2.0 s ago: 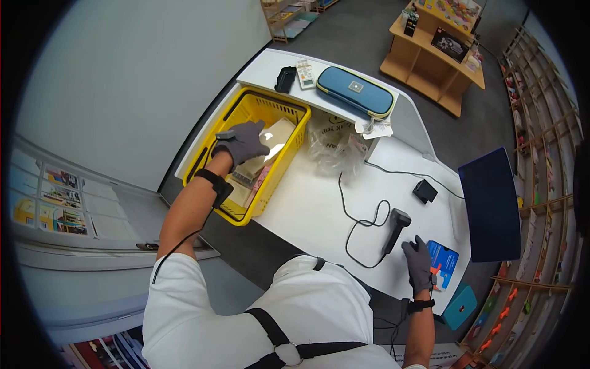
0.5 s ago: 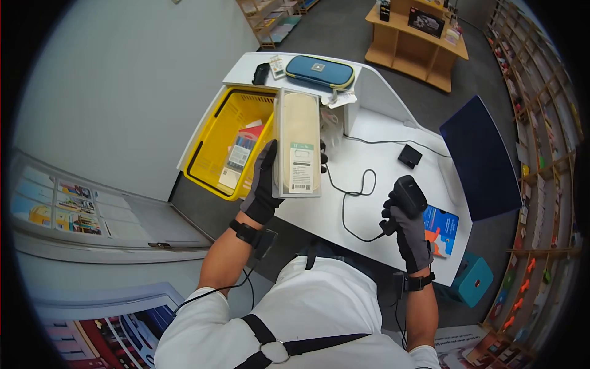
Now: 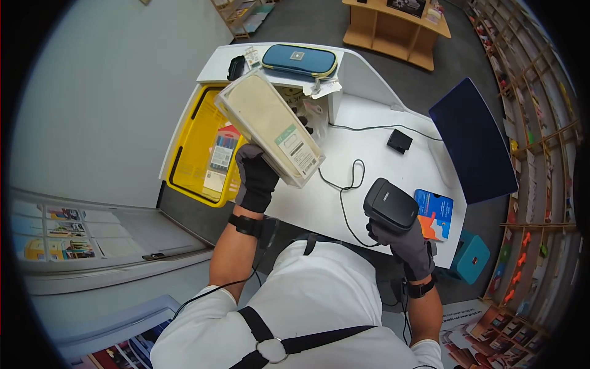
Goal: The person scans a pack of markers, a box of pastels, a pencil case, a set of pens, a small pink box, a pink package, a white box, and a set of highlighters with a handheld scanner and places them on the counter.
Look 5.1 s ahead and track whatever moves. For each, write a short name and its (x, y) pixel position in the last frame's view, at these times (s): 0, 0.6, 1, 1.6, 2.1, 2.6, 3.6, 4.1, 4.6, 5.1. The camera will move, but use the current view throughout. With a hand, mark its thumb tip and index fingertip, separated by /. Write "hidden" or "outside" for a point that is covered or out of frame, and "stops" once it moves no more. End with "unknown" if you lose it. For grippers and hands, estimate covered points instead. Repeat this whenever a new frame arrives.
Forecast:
cream pencil case in clear box: (270, 127) (262, 118) (266, 113) (279, 125) (269, 122) (281, 129) (363, 160) (426, 195) (442, 211) (440, 216)
black handheld barcode scanner: (390, 208) (372, 203) (379, 203) (376, 175) (367, 176) stops
left hand: (261, 149)/(266, 142) (267, 128)/(267, 118) (239, 116)/(271, 102) (252, 130)/(280, 122) (245, 128)/(272, 115) (258, 143)/(276, 133) (354, 173)/(353, 138) (311, 171)/(313, 157) (269, 153)/(268, 133) (228, 144)/(215, 126)
right hand: (373, 227)/(374, 212) (352, 219)/(357, 196) (356, 219)/(359, 195) (366, 177)/(363, 179) (356, 177)/(358, 179) (359, 180)/(364, 181) (364, 159)/(360, 151) (426, 188)/(438, 177) (429, 215)/(454, 206) (415, 203)/(438, 187)

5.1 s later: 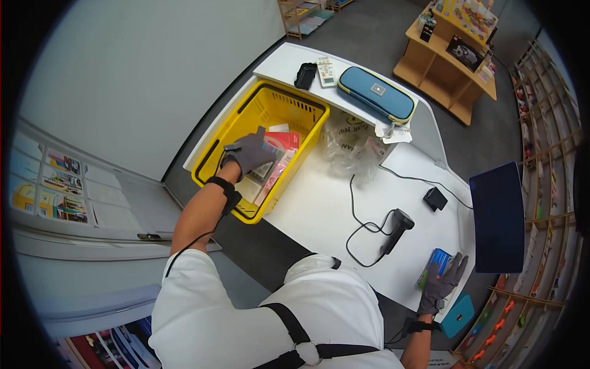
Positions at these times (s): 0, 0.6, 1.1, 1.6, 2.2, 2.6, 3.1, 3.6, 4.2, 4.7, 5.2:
black handheld barcode scanner: (399, 226) (399, 226) (399, 225) (403, 226) (418, 224) (432, 231) (412, 235) (411, 239) (415, 241) (409, 238) (405, 237)
clear case of colored markers: (265, 161) (271, 153) (271, 150) (268, 131) (329, 141) (373, 189) (368, 188) (365, 185) (373, 189) (370, 179) (366, 177)
left hand: (275, 157)/(263, 131) (279, 165)/(264, 131) (271, 165)/(264, 127) (275, 148)/(264, 113) (317, 130)/(344, 130) (358, 175)/(389, 179) (354, 175)/(382, 176) (344, 162)/(384, 173) (369, 177)/(374, 171) (364, 171)/(361, 161) (360, 171)/(354, 158)
right hand: (438, 265)/(463, 255) (391, 248)/(411, 238) (382, 241)/(396, 233) (387, 234)/(391, 233) (405, 233)/(406, 225) (421, 237)/(418, 229) (399, 247)/(397, 247) (396, 253)/(396, 242) (398, 254)/(397, 245) (394, 249)/(395, 246) (392, 249)/(392, 246)

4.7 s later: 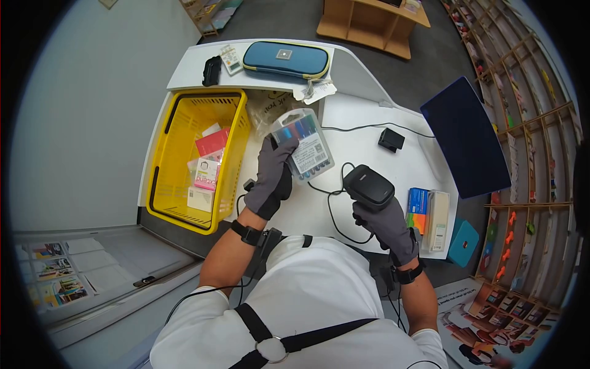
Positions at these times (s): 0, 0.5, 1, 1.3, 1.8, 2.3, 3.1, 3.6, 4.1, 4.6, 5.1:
black handheld barcode scanner: (369, 189) (364, 190) (363, 192) (363, 193) (360, 192) (364, 191) (369, 173) (367, 169) (374, 170) stops
clear case of colored markers: (302, 145) (298, 144) (298, 145) (296, 144) (298, 148) (293, 141) (302, 145) (316, 153) (342, 171) (355, 180) (434, 201)
left hand: (293, 140)/(288, 131) (289, 141)/(281, 130) (287, 141)/(281, 131) (285, 140)/(280, 131) (282, 139)/(282, 131) (272, 134)/(276, 128) (278, 139)/(283, 131) (296, 145)/(302, 130) (326, 156)/(336, 142) (321, 156)/(330, 145) (281, 153)/(294, 144)
right hand: (355, 206)/(356, 203) (352, 207)/(353, 204) (350, 207)/(354, 202) (349, 209)/(354, 204) (349, 208)/(352, 207) (352, 204)/(355, 203) (362, 181)/(365, 179) (363, 180)/(368, 173) (377, 184)/(379, 168) (367, 197)/(361, 185) (438, 214)/(434, 208)

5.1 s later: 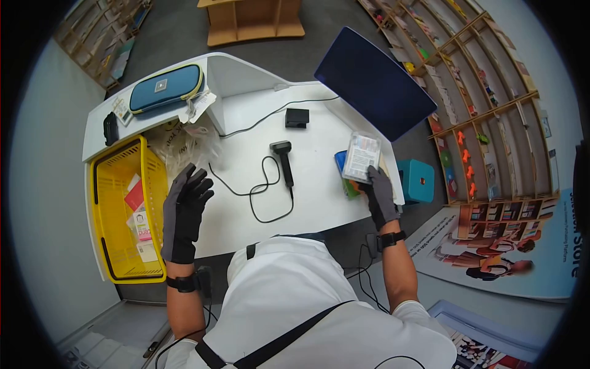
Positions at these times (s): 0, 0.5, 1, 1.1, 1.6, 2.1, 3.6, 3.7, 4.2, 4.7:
clear case of colored markers: (361, 157) (374, 168) (349, 166) (349, 166) (346, 170) (324, 174) (349, 164) stops
left hand: (181, 180)/(192, 166) (193, 175)/(205, 163) (191, 178)/(203, 167) (188, 179)/(201, 167) (191, 180)/(203, 167) (192, 181)/(205, 168) (187, 180)/(201, 168) (188, 179)/(202, 167) (185, 181)/(199, 168) (179, 177)/(190, 165)
right hand: (370, 167)/(365, 163) (387, 173)/(389, 168) (365, 167)/(368, 164) (364, 167)/(367, 164) (366, 171)/(372, 167) (329, 184)/(331, 165) (338, 179)/(354, 149) (343, 179)/(359, 151) (342, 181)/(358, 155) (345, 173)/(361, 152)

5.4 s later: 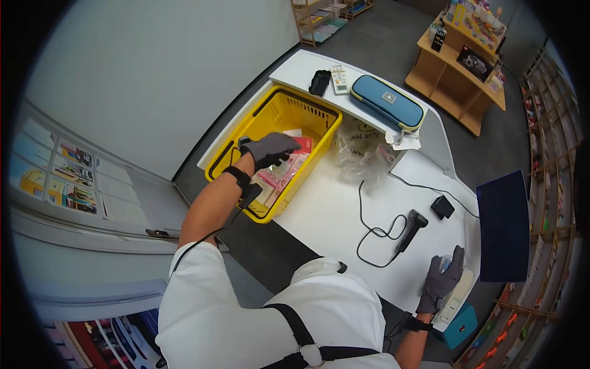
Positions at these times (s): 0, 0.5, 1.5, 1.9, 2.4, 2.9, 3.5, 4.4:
left hand: (298, 147)/(297, 148) (289, 183)/(288, 170) (294, 184)/(297, 174) (285, 189)/(282, 181) (276, 198)/(278, 188) (279, 201)/(282, 189) (279, 200)/(282, 188) (277, 192)/(278, 182)
right hand: (439, 259)/(459, 248) (404, 255)/(419, 240) (395, 256)/(413, 237) (396, 250)/(417, 237) (397, 239)/(407, 236) (399, 241)/(404, 240) (400, 241)/(405, 241) (404, 243)/(407, 242)

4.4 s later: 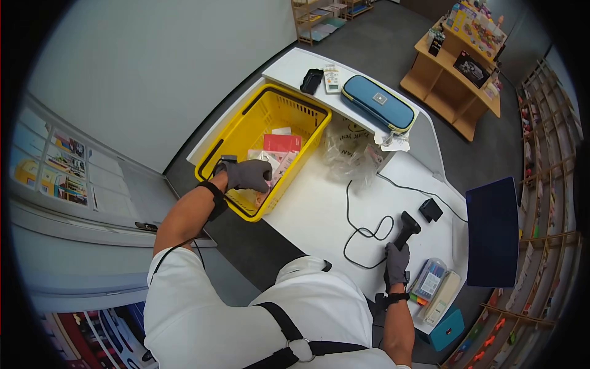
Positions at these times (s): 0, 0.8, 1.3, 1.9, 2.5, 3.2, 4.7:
black handheld barcode scanner: (408, 227) (435, 228) (414, 246) (406, 249) (404, 247) (407, 246) (414, 239)
small pink and purple box: (265, 187) (343, 183) (367, 195) (376, 190) (379, 187) (384, 189) (386, 207)
left hand: (264, 188)/(266, 179) (338, 171)/(349, 172) (360, 181)/(368, 181) (375, 206)/(376, 196) (373, 191)/(379, 173) (377, 199)/(381, 158) (379, 186)/(386, 205)
right hand: (390, 245)/(394, 244) (415, 250)/(417, 232) (395, 254)/(396, 246) (387, 256)/(390, 252) (387, 255)/(389, 251) (389, 254)/(391, 250) (393, 245)/(396, 237)

